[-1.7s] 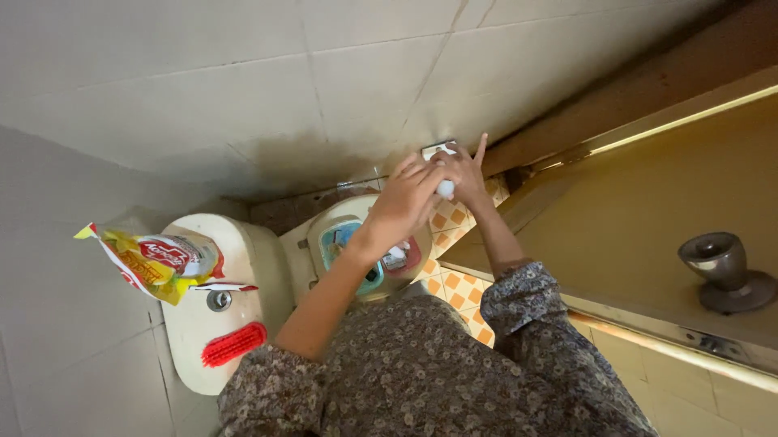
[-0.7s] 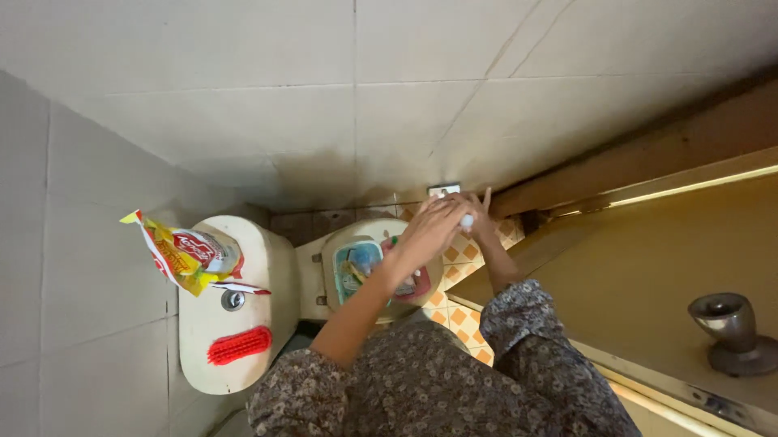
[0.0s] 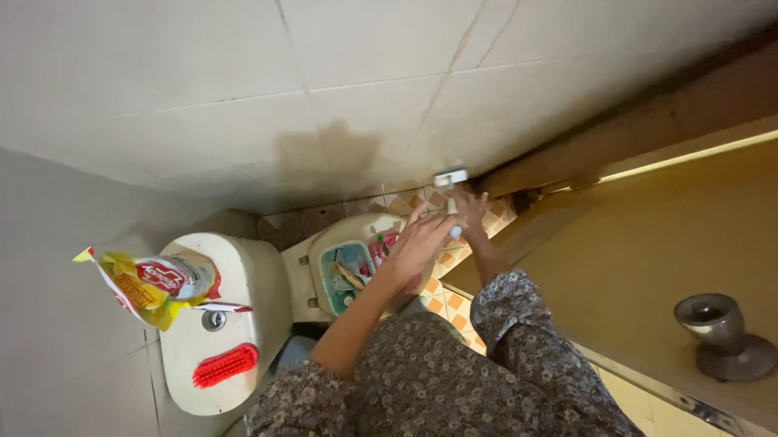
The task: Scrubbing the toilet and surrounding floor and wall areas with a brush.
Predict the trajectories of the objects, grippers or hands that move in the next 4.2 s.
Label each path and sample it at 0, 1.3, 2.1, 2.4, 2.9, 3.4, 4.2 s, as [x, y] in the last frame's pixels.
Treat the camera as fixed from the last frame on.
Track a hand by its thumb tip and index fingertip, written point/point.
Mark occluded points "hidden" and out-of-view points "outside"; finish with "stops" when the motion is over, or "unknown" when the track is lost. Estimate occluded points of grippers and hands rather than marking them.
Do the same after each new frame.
white long-handled scrub brush: [452, 205] [444, 211] [420, 222] [406, 223] [434, 204] [459, 197] [448, 193]
left hand: [447, 238]/[461, 222] [421, 251]/[435, 236] [414, 262]/[408, 251] [411, 263]/[411, 253] [409, 244]/[405, 214] [447, 204]/[447, 185] [450, 204]/[454, 193]
right hand: [441, 209]/[444, 191] [441, 218]/[438, 205] [411, 226]/[414, 219] [401, 226]/[398, 226] [425, 216]/[425, 207] [470, 202]/[471, 194] [469, 195]/[469, 189]

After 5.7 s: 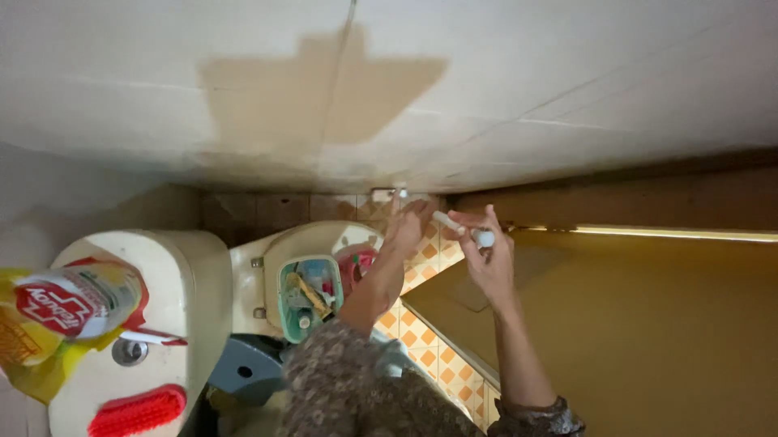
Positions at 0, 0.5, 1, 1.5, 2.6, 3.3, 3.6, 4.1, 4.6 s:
white long-handled scrub brush: [435, 215] [454, 211] [447, 216] [436, 210] [442, 203] [479, 200] [453, 198] [468, 196] [404, 198]
left hand: [428, 221]/[438, 203] [434, 214]/[448, 199] [427, 214]/[438, 201] [429, 208]/[436, 198] [437, 198]/[443, 192] [472, 207]/[479, 193] [455, 198]/[459, 192] [451, 214]/[468, 187] [407, 203]/[409, 192]
right hand: [463, 225]/[460, 221] [481, 218]/[480, 217] [490, 228]/[489, 224] [467, 226]/[471, 221] [468, 214]/[472, 207] [489, 207]/[495, 200] [494, 201]/[498, 197] [486, 199]/[490, 193] [443, 201]/[447, 200]

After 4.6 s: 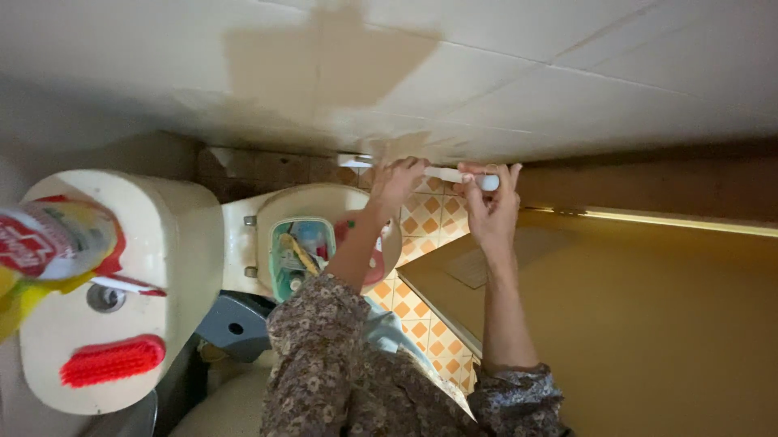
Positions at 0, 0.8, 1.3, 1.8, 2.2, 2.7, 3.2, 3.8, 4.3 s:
white long-handled scrub brush: [423, 170] [383, 175] [347, 173] [380, 179] [332, 168] [363, 174] [291, 167] [240, 159] [205, 162]
left hand: [422, 176]/[426, 164] [380, 177]/[391, 165] [358, 173]/[372, 162] [382, 175]/[394, 163] [337, 175]/[354, 154] [369, 168]/[380, 155] [309, 174]/[318, 149] [264, 156]/[269, 139] [234, 154]/[233, 141]
right hand: [470, 177]/[474, 175] [431, 189]/[437, 189] [437, 188]/[439, 184] [399, 194]/[408, 190] [382, 179]/[389, 174] [374, 187]/[383, 181] [330, 183]/[337, 175] [232, 183]/[231, 167] [226, 180]/[229, 164]

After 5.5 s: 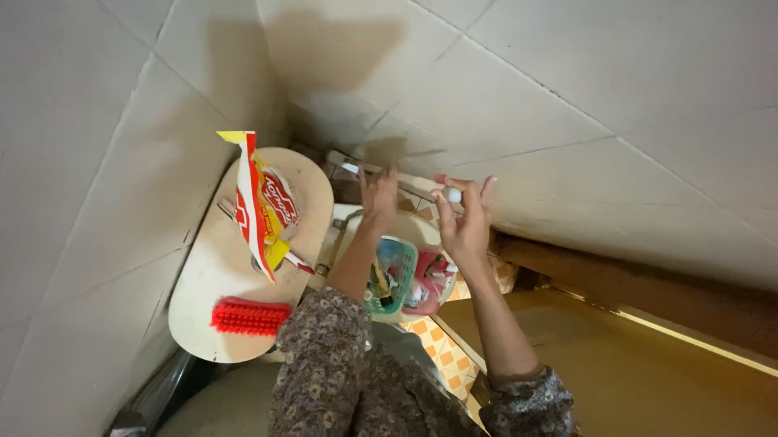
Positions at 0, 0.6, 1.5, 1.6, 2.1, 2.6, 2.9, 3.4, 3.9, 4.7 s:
white long-handled scrub brush: [395, 177] [411, 179] [412, 185] [421, 188] [399, 175] [402, 187] [394, 183] [401, 189] [398, 179] [386, 172]
left hand: [390, 182]/[394, 172] [401, 178]/[405, 165] [403, 182]/[407, 171] [418, 187]/[423, 180] [388, 178]/[393, 158] [392, 192]/[397, 171] [392, 188]/[394, 169] [396, 188]/[397, 179] [393, 181]/[394, 168] [378, 177]/[380, 160]
right hand: [438, 194]/[445, 182] [454, 196]/[463, 187] [472, 210]/[478, 202] [472, 210]/[480, 202] [459, 201]/[467, 190] [446, 212]/[453, 202] [442, 210]/[451, 198] [441, 210]/[449, 199] [460, 204]/[471, 191] [456, 200]/[466, 187]

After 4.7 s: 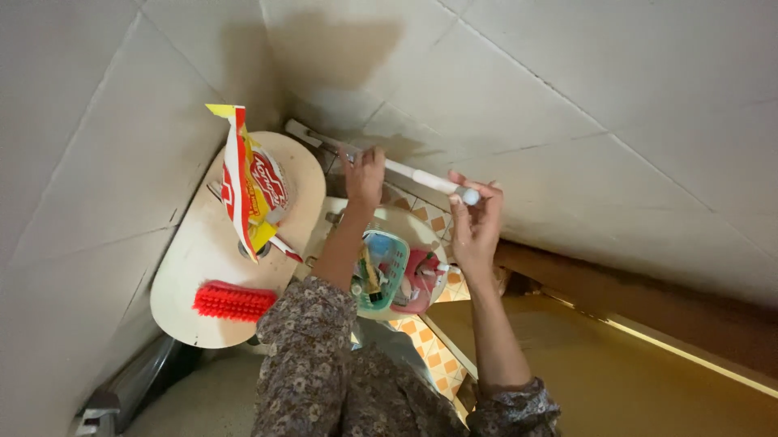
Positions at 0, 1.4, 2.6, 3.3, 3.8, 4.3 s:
white long-handled scrub brush: [383, 163] [360, 154] [393, 153] [401, 163] [408, 165] [400, 159]
left hand: [373, 167]/[376, 150] [371, 165]/[375, 147] [404, 157]/[407, 147] [401, 176]/[410, 152] [415, 165]/[418, 153] [394, 167]/[411, 145]
right hand: [455, 197]/[466, 184] [408, 176]/[414, 166] [465, 185]/[478, 176] [471, 194]/[489, 187] [483, 200]/[502, 194] [471, 190]/[495, 184]

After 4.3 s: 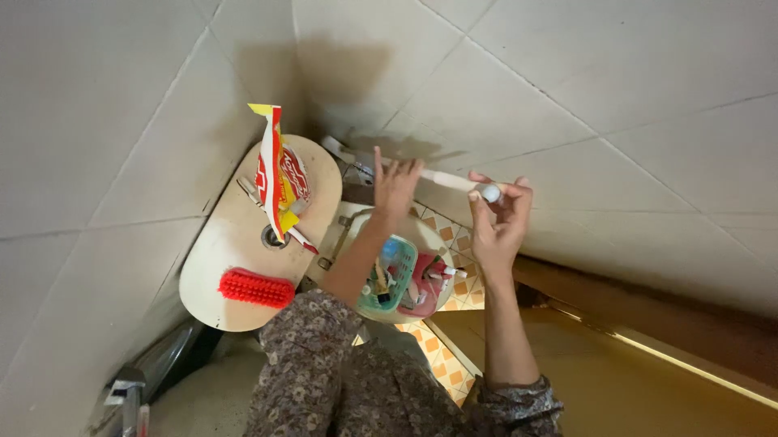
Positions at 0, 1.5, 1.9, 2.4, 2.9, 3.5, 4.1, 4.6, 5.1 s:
white long-handled scrub brush: [410, 169] [379, 174] [368, 168] [367, 166] [377, 162] [368, 154] [394, 154] [369, 154] [384, 158]
left hand: [404, 179]/[421, 159] [389, 183]/[384, 174] [378, 169]/[379, 172] [373, 173]/[370, 161] [385, 168]/[383, 159] [372, 161]/[372, 154] [391, 163]/[393, 154] [371, 159]/[372, 152] [385, 161]/[387, 151]
right hand: [473, 194]/[494, 189] [407, 189]/[415, 184] [408, 189]/[416, 187] [390, 180]/[397, 177] [419, 176]/[427, 172] [416, 171]/[424, 165] [461, 183]/[468, 174] [414, 182]/[419, 177] [449, 187]/[461, 180]

